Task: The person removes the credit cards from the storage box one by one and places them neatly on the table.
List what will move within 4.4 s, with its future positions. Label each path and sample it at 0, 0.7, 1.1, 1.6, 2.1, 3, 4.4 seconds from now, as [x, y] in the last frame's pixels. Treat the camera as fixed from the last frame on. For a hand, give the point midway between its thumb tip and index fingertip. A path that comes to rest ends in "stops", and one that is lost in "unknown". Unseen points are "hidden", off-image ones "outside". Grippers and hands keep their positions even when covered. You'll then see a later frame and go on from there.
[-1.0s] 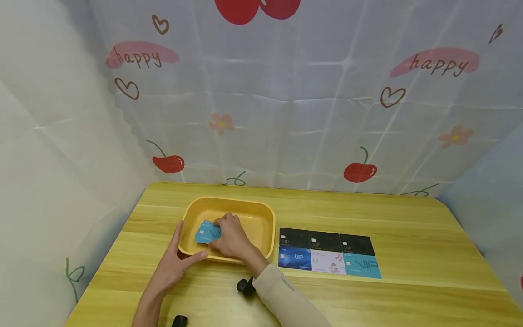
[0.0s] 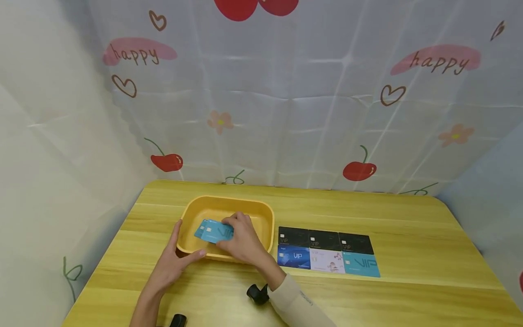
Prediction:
teal VIP card: [217, 233] [231, 241] [242, 248] [254, 256] [267, 267] [290, 279] [294, 280]
right hand: [220, 233] [232, 241] [242, 249] [253, 256] [267, 266] [289, 279] [292, 279]

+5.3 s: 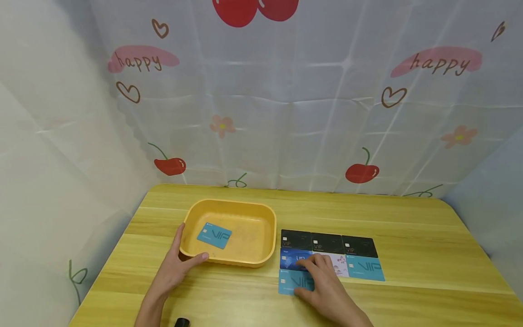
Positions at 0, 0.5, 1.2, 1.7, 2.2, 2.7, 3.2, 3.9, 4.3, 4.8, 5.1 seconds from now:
right hand: [295, 277] [298, 262] [278, 255] [255, 244] [244, 238] [228, 233] [220, 233] [213, 239] [216, 241] stops

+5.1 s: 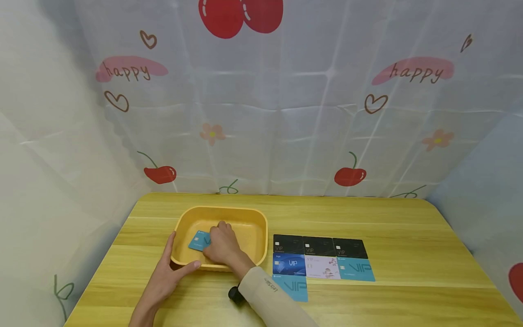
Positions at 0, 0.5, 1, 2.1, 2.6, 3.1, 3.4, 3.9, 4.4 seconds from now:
teal VIP card: [204, 242] [202, 240] [204, 238] [200, 238] [208, 238] [216, 243] [221, 248] [230, 261] [244, 267]
right hand: [212, 247] [209, 243] [209, 240] [206, 239] [213, 239] [220, 245] [224, 249] [233, 260] [245, 266]

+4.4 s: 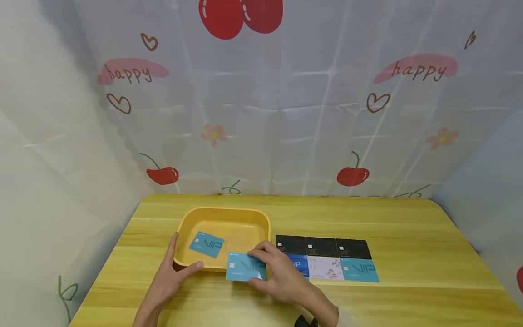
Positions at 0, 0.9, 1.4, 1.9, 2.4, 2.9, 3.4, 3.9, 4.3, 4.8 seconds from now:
teal VIP card: [246, 268] [274, 275] [292, 281] [310, 284] [321, 287] [331, 290] [335, 290] [331, 289] stops
right hand: [248, 267] [272, 277] [286, 284] [304, 288] [317, 292] [328, 295] [332, 295] [329, 294] [326, 293] [305, 302]

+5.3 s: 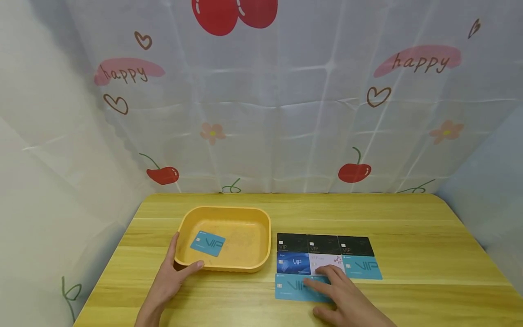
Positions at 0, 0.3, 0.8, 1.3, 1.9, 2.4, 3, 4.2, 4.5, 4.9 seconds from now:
right hand: [305, 295] [307, 286] [305, 274] [290, 263] [266, 255] [244, 247] [221, 242] [204, 244] [205, 246] [209, 249]

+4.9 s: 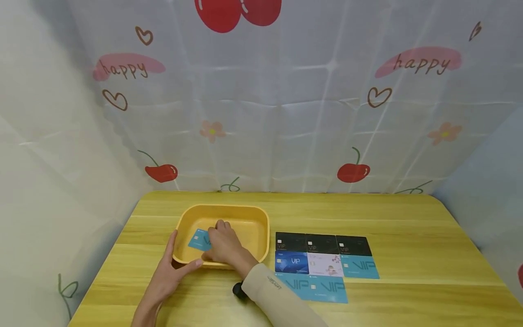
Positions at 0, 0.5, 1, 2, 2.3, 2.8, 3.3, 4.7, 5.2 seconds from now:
teal VIP card: [204, 241] [203, 242] [204, 244] [202, 240] [203, 240] [212, 241] [228, 246] [256, 262] [273, 268]
right hand: [208, 247] [211, 248] [213, 247] [210, 242] [212, 241] [219, 244] [233, 248] [261, 264] [277, 268]

